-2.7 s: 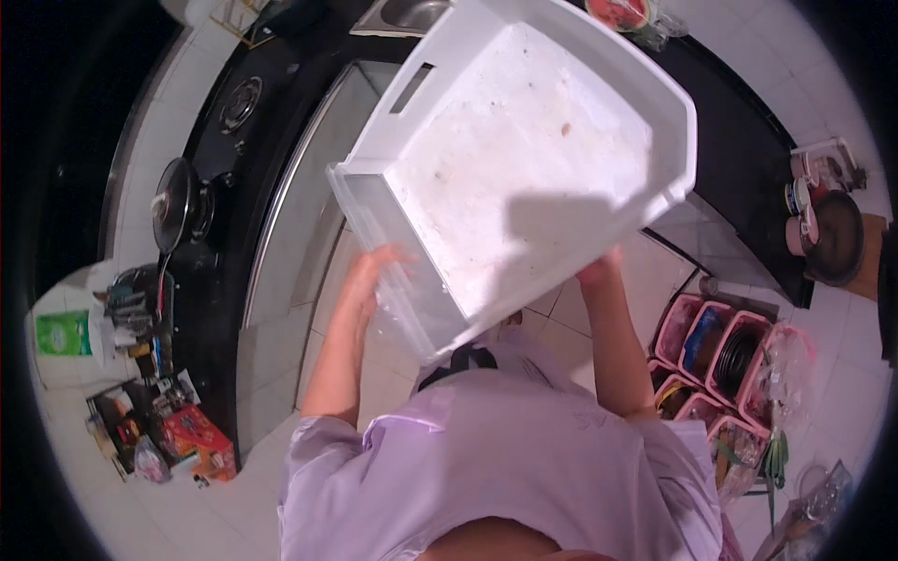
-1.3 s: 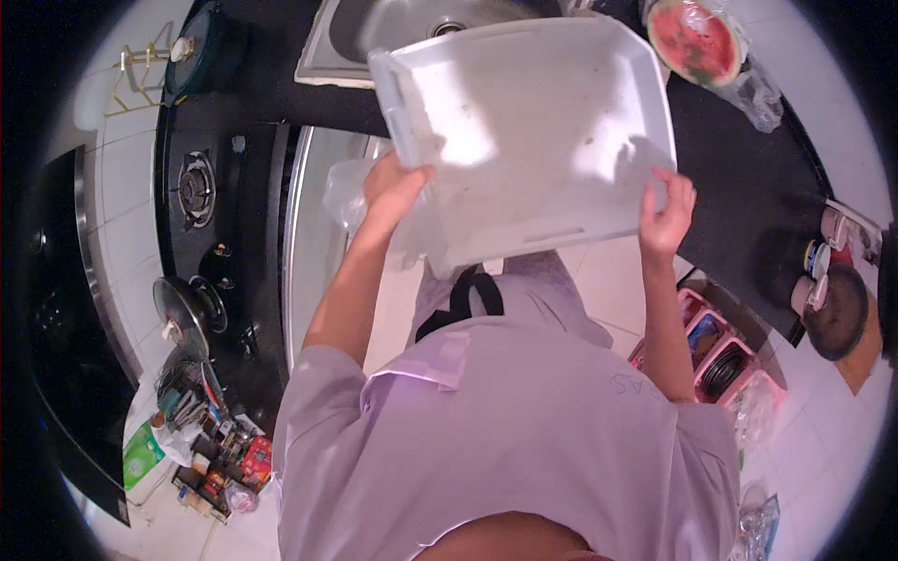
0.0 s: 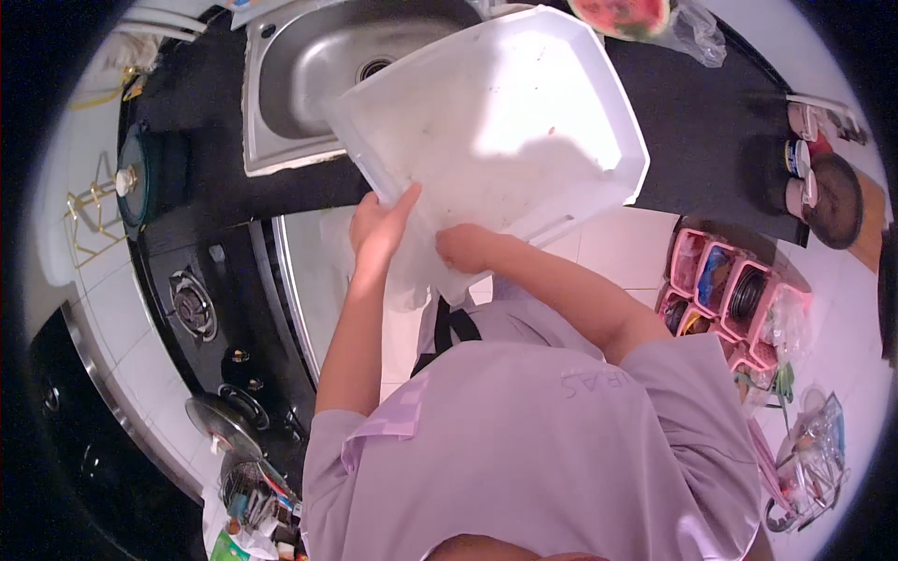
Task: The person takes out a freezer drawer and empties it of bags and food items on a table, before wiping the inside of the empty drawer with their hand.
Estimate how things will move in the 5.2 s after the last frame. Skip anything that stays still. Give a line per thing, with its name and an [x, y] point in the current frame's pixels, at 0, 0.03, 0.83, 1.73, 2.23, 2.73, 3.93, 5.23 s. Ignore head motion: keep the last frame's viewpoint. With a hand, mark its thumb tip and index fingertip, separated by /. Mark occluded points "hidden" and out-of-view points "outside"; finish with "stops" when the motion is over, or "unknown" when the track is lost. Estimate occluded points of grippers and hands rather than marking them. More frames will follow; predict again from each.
crumpled clear plastic bag: [385, 272] [386, 272] [367, 262] [362, 249] [359, 249] [357, 253] [379, 256] [382, 258]
small white wipe: hidden hidden hidden [571, 84] [457, 83] [471, 113] hidden [564, 96]
right hand: [456, 259]/[454, 255] [456, 258]/[455, 254] [497, 213]/[487, 212] [570, 101]/[573, 76] [463, 114]/[455, 85] [475, 114]/[464, 85] [556, 155]/[555, 149] [553, 118]/[570, 115]

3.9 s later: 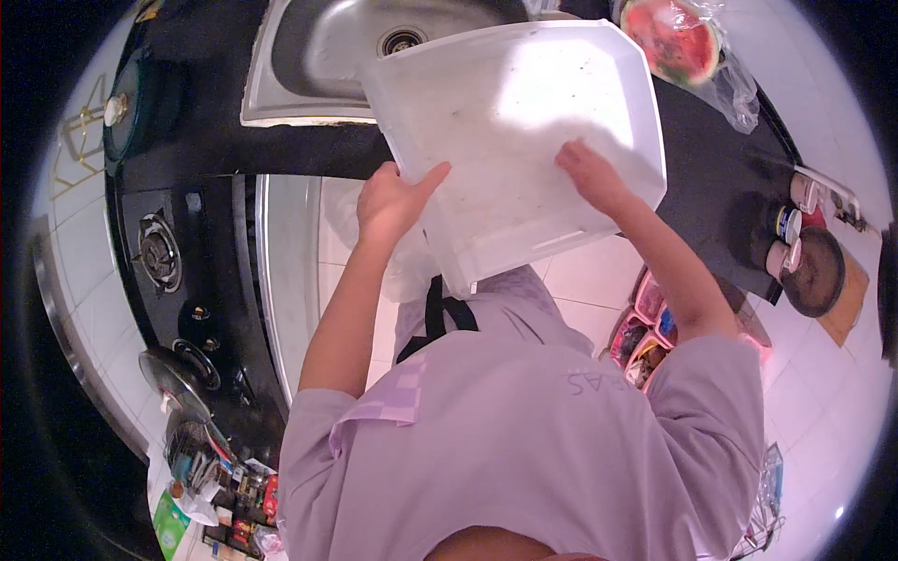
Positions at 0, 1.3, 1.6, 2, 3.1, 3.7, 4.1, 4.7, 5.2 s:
white plastic freezer drawer: [516, 146] [516, 147] [516, 145] [463, 145] [374, 65] stops
crumpled clear plastic bag: [368, 236] [370, 239] [353, 227] [317, 257] [207, 203] stops
small white wipe: hidden [585, 114] hidden hidden [563, 38] [554, 25] [490, 15] [476, 13] [464, 12]
left hand: [446, 172]/[408, 181] [448, 173]/[401, 175] [445, 193]/[406, 176] [364, 192]/[345, 174] [269, 100]/[259, 92] [277, 99]/[261, 90] [275, 102]/[262, 89] stops
right hand: [565, 170]/[564, 163] [569, 132]/[586, 133] [640, 145]/[655, 121] [607, 141]/[618, 133] [550, 35]/[567, 21] [536, 25]/[548, 8] [485, 21]/[503, 1] [386, 49]/[382, 29] [456, 40]/[454, 18]

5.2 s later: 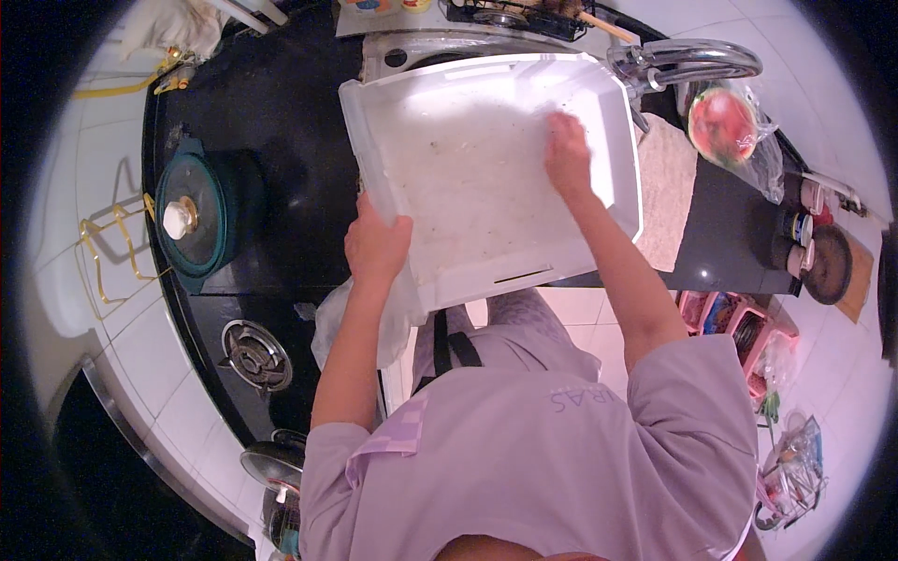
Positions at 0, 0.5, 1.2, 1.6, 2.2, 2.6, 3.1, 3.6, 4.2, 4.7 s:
small white wipe: [561, 111] [574, 113] [560, 109] [568, 110] [578, 109] [576, 109] [574, 108] [570, 112] [575, 161] [580, 181]
right hand: [557, 140]/[554, 117] [575, 142]/[572, 120] [559, 135]/[560, 113] [560, 131]/[572, 121] [549, 132]/[575, 118] [547, 131]/[574, 121] [551, 120]/[567, 126] [561, 114]/[566, 128] [569, 163]/[578, 163] [577, 200]/[580, 193]

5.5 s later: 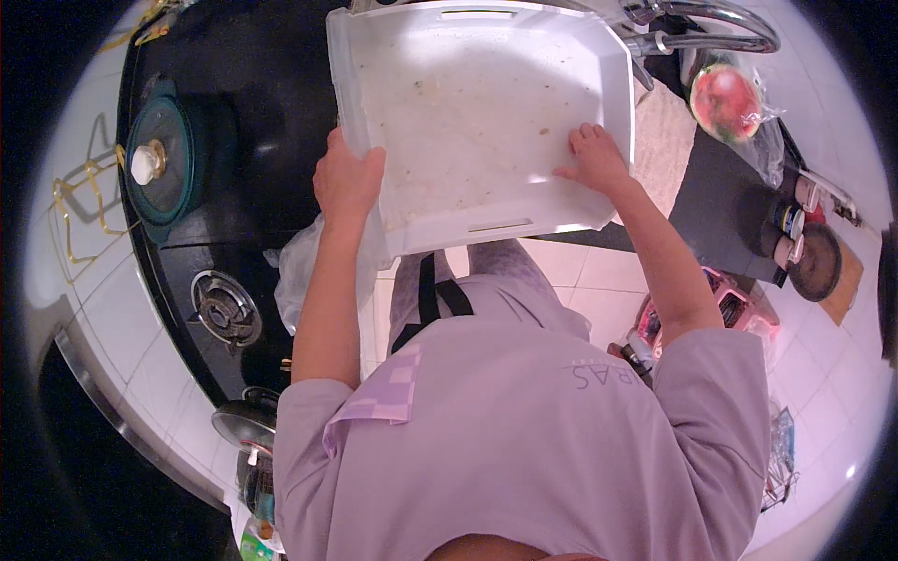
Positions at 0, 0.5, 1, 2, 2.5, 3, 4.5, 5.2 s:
white plastic freezer drawer: [483, 123] [487, 121] [485, 127] [479, 122] [482, 123] [484, 123] [488, 110] [496, 109]
crumpled clear plastic bag: [305, 273] [302, 273] [301, 267] [304, 266] [306, 268] [302, 275] [312, 285] [202, 272]
small white wipe: [577, 140] [571, 139] [474, 55] [377, 97] [413, 141] [447, 185] [538, 142] [520, 140]
left hand: [375, 152]/[346, 134] [375, 151]/[347, 135] [376, 156]/[347, 138] [376, 154]/[347, 135] [372, 151]/[345, 135] [375, 153]/[345, 135] [405, 147]/[363, 145] [276, 205]/[246, 170]
right hand: [561, 174]/[576, 149] [554, 156]/[572, 146] [455, 95]/[460, 57] [388, 128]/[374, 94] [396, 227]/[381, 227] [459, 201]/[450, 201] [540, 152]/[528, 139] [523, 146]/[521, 129]

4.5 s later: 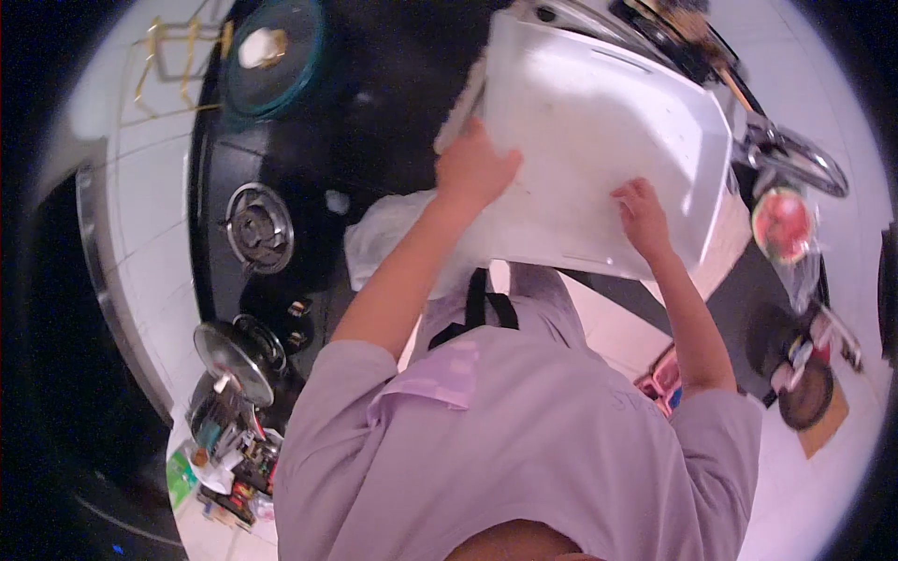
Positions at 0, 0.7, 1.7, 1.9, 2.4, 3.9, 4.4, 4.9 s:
white plastic freezer drawer: [589, 154] [598, 156] [584, 163] [583, 159] [585, 160] [590, 166] [582, 160] [544, 155]
crumpled clear plastic bag: [384, 238] [270, 176] [315, 144] stops
small white wipe: [622, 201] [607, 192] [648, 116] [668, 111] [545, 66] [595, 83] [623, 129] hidden
left hand: [517, 154]/[476, 134] [367, 149]/[356, 103] [507, 138]/[487, 89] [499, 140]/[482, 91] [506, 138]/[487, 118] [513, 143]/[497, 123] [505, 144]/[488, 131] [476, 127]/[463, 114]
right hand: [620, 210]/[614, 195] [607, 198]/[612, 183] [631, 118]/[660, 112] [651, 115]/[675, 106] [540, 87]/[545, 71] [592, 93]/[594, 84] [610, 148]/[624, 135] [666, 213]/[679, 211]

